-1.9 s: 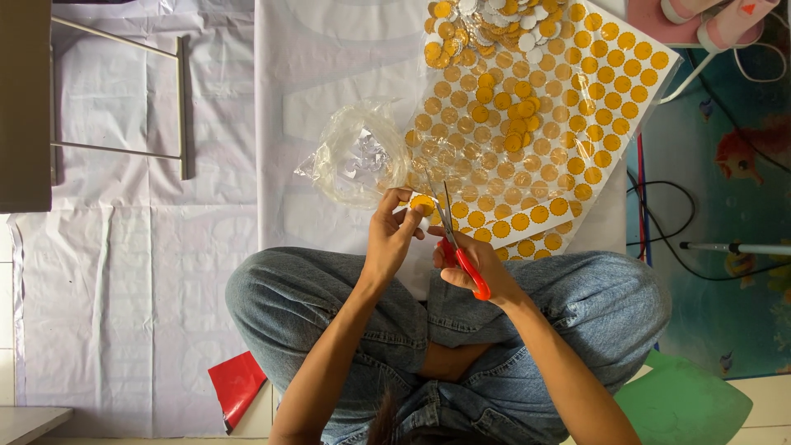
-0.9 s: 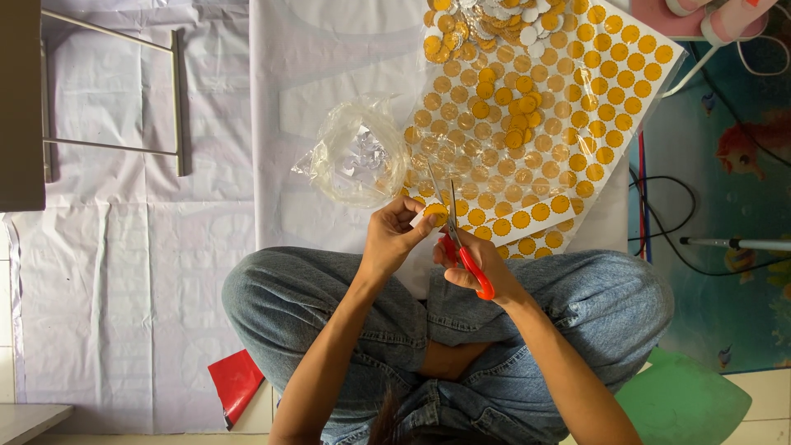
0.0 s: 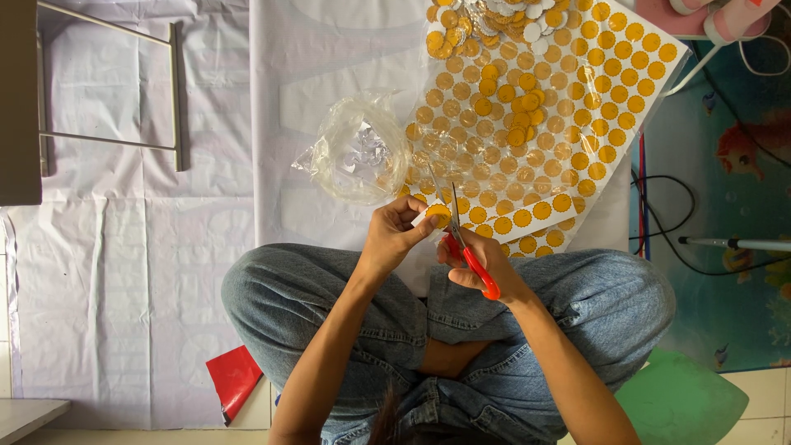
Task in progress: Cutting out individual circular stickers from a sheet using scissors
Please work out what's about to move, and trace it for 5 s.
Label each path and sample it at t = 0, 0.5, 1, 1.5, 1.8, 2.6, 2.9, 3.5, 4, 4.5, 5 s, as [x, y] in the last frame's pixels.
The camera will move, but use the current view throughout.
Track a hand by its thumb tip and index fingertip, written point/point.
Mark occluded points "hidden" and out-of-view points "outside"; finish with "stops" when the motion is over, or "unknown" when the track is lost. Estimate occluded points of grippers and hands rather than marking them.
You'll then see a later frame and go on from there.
left hand: [441, 219]/[431, 215] [441, 220]/[432, 217] [442, 220]/[433, 217] [441, 219]/[433, 218] [440, 221]/[431, 222] [443, 221]/[434, 225] [443, 221]/[435, 227] [428, 208]/[422, 212] [435, 212]/[428, 205] [441, 215]/[432, 205] [433, 219]/[423, 212]
right hand: [444, 277]/[435, 247] [448, 282]/[440, 258] [447, 279]/[441, 257] [443, 276]/[441, 259] [441, 274]/[440, 257] [438, 268]/[440, 256] [438, 266]/[440, 254] [444, 260]/[438, 231] [440, 268]/[430, 237] [439, 276]/[431, 241] [439, 277]/[432, 232]

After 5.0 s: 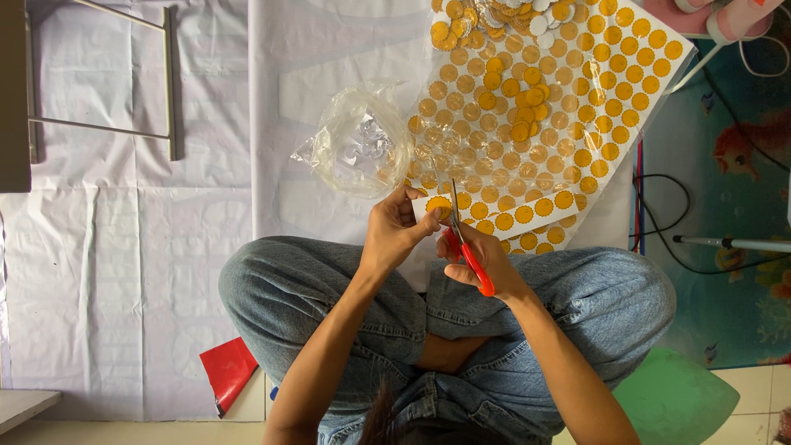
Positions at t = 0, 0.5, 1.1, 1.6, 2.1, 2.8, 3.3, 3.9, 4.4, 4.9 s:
right hand: [442, 273]/[435, 227] [444, 274]/[435, 235] [443, 275]/[438, 246] [442, 275]/[438, 248] [443, 275]/[439, 250] [443, 273]/[442, 251] stops

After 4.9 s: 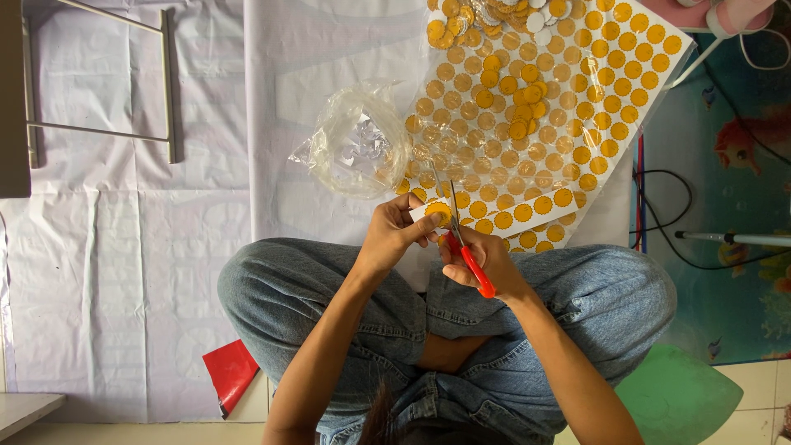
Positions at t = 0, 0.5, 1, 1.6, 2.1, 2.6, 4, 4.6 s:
red-handled scissors: [460, 242] [458, 240] [458, 239] [459, 237] [474, 225] [453, 240] stops
yellow round sticker on small white backing piece: [435, 214] [436, 213] [435, 212] [442, 209] [446, 208] [422, 203] [431, 212] [430, 214]
left hand: [439, 218]/[429, 220] [440, 215]/[431, 219] [442, 212]/[432, 218] [447, 209]/[438, 218] [450, 213]/[441, 212] [434, 203]/[431, 195] [438, 214]/[434, 207] [438, 218]/[436, 209]
right hand: [439, 271]/[443, 256] [439, 267]/[440, 250] [438, 265]/[438, 248] [437, 258]/[437, 234] [448, 247]/[448, 222] [436, 273]/[425, 230] [438, 276]/[431, 234] [439, 279]/[435, 252]

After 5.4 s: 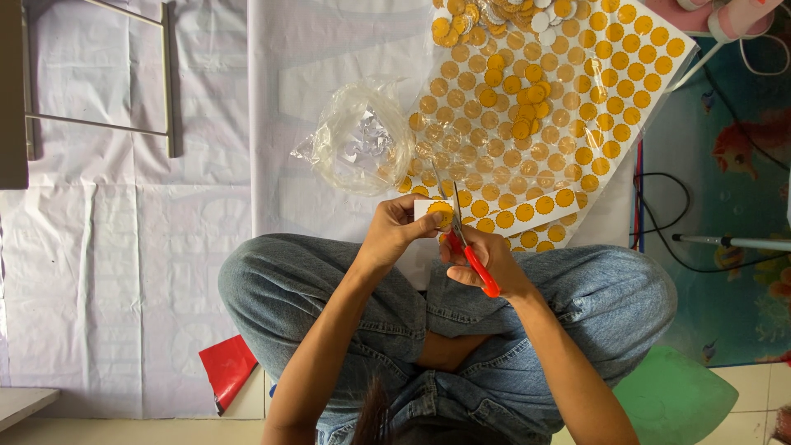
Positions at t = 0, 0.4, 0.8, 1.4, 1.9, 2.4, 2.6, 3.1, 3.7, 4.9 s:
red-handled scissors: [462, 241] [463, 240] [463, 240] [464, 237] [462, 234] [485, 219] [501, 213] [538, 206] [545, 209] [558, 223]
yellow round sticker on small white backing piece: [436, 214] [438, 212] [440, 212] [442, 213] [441, 210] [445, 213] [458, 227] [498, 211] [507, 208] [523, 224]
left hand: [447, 216]/[445, 210] [443, 215]/[442, 210] [443, 214]/[441, 211] [446, 214]/[443, 210] [447, 212]/[443, 207] [448, 216]/[443, 211] [462, 233]/[455, 217] [385, 174]/[400, 195] [373, 183]/[384, 182] [410, 172]/[417, 169]
right hand: [441, 274]/[443, 255] [440, 270]/[443, 255] [439, 269]/[440, 251] [441, 266]/[441, 247] [440, 261]/[442, 246] [459, 239]/[460, 206] [473, 229]/[477, 195] [504, 212]/[511, 189] [514, 208]/[527, 187] [529, 225]/[541, 207]

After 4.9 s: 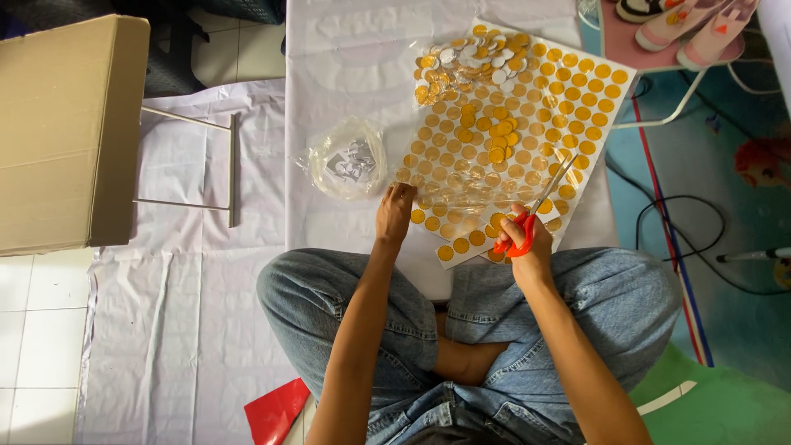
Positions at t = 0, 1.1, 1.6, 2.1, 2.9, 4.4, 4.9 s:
red-handled scissors: [528, 218] [507, 218] [506, 218] [503, 219] [502, 219] [487, 223] [487, 223]
yellow round sticker on small white backing piece: [499, 221] [478, 226] [476, 224] [473, 226] [472, 226] [446, 239] [448, 239]
clear plastic bag with paper scraps: [347, 158] [345, 146] [334, 144] stops
left hand: [409, 197]/[414, 193] [344, 161]/[343, 148] [340, 236]/[351, 219] [355, 233]/[352, 223] [357, 160]/[339, 179] [446, 250]/[449, 254] [448, 253]/[450, 254]
right hand: [502, 221]/[513, 207] [482, 223]/[492, 206] [480, 223]/[491, 207] [478, 223]/[489, 207] [477, 224]/[488, 207] [463, 236]/[468, 215] [461, 236]/[467, 215]

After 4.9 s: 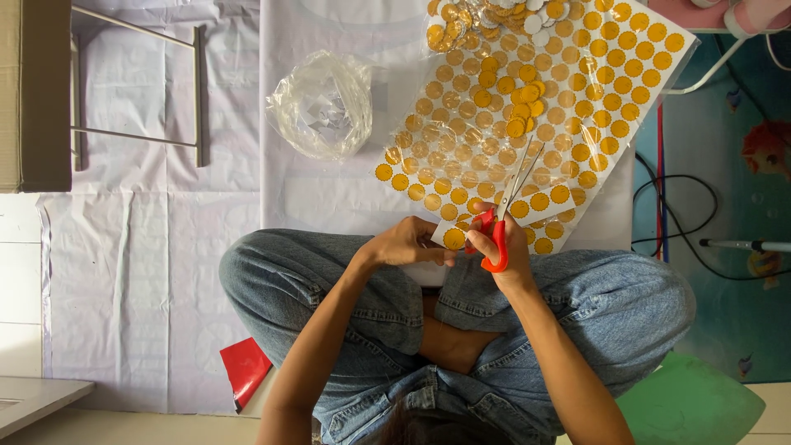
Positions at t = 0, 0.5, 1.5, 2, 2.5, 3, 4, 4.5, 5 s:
red-handled scissors: [498, 221] [491, 222] [454, 238] stops
yellow round sticker on small white backing piece: [452, 237] [438, 210] [434, 208] [434, 209] [432, 212] stops
left hand: [452, 257]/[453, 255] [442, 219]/[437, 220] [434, 217]/[427, 222] [435, 218]/[428, 223] [436, 222]/[430, 226] stops
right hand: [467, 234]/[475, 208] [472, 230]/[468, 204] [442, 268]/[435, 227] [442, 269]/[437, 228] [444, 273]/[436, 232] [447, 277]/[436, 236] [448, 280]/[438, 238] [446, 278]/[439, 241] [442, 272]/[438, 248]

